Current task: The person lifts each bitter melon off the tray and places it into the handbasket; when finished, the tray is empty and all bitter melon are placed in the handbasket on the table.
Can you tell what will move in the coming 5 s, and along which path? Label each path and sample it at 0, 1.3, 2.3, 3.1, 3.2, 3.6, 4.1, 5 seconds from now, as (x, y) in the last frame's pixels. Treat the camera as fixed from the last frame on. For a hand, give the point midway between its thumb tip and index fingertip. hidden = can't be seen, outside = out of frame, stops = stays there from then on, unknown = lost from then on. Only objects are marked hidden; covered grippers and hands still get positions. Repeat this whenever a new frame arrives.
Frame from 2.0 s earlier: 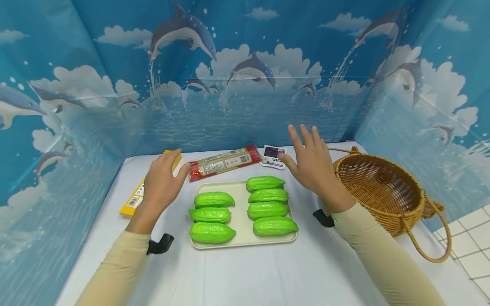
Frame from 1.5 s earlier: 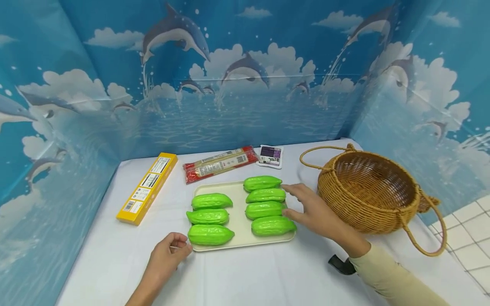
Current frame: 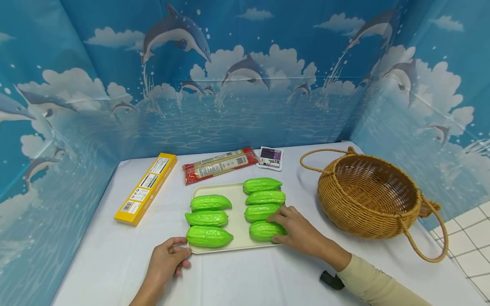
green bitter melon: (269, 231) (337, 170) (356, 194) hidden hidden hidden hidden hidden
right hand: (277, 231) (342, 166) (352, 183) unknown

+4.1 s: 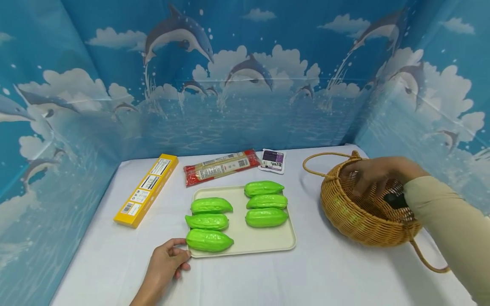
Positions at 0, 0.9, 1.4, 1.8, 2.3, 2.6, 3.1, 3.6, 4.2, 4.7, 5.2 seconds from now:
right hand: (354, 185) (358, 171) (311, 200) (288, 208) (274, 217) stops

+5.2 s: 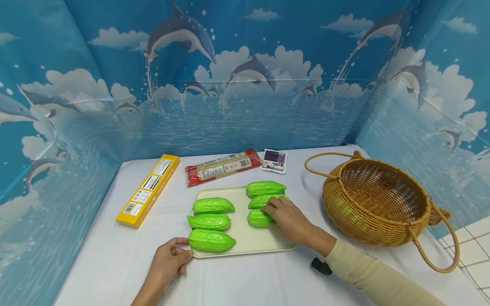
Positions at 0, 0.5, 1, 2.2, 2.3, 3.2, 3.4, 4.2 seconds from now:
green bitter melon: (267, 217) (267, 216) (268, 211) (374, 168) (379, 173) (367, 199) (363, 200) (360, 204)

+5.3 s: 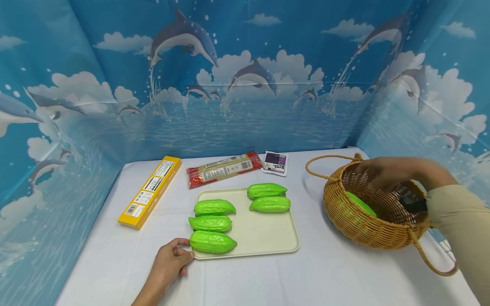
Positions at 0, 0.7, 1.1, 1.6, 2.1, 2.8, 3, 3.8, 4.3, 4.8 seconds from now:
green bitter melon: (270, 205) (270, 205) (270, 205) (270, 205) (269, 205) (269, 204) (269, 204) (271, 208) (270, 210) (287, 206)
right hand: (366, 179) (343, 170) (297, 189) (280, 198) (276, 201) (276, 204) (276, 204) (279, 208) (279, 212) (296, 208)

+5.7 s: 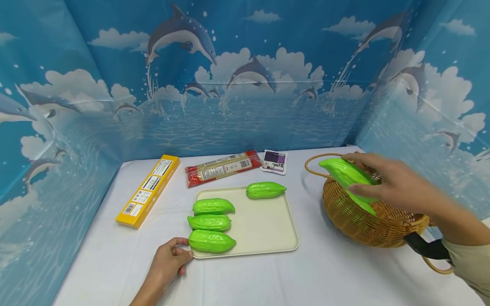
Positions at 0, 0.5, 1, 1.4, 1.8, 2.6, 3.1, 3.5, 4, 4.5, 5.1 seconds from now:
green bitter melon: (349, 178) (384, 174) (373, 187) (372, 190) (370, 192) (365, 197) stops
right hand: (353, 171) (379, 168) (369, 179) (366, 182) (367, 186) (363, 189) (366, 184) (378, 171) (347, 166) (284, 177) (269, 187)

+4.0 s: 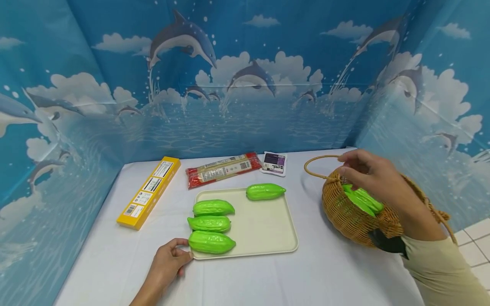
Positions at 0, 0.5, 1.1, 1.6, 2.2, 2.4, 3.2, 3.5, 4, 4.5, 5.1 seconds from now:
green bitter melon: (265, 192) (265, 192) (263, 192) (263, 192) (263, 192) (263, 192) (265, 191) (267, 192) (272, 195) (296, 192) (336, 186)
right hand: (345, 167) (283, 178) (269, 188) (266, 191) (266, 192) (266, 191) (268, 190) (269, 192) (275, 194) (296, 190) (336, 181)

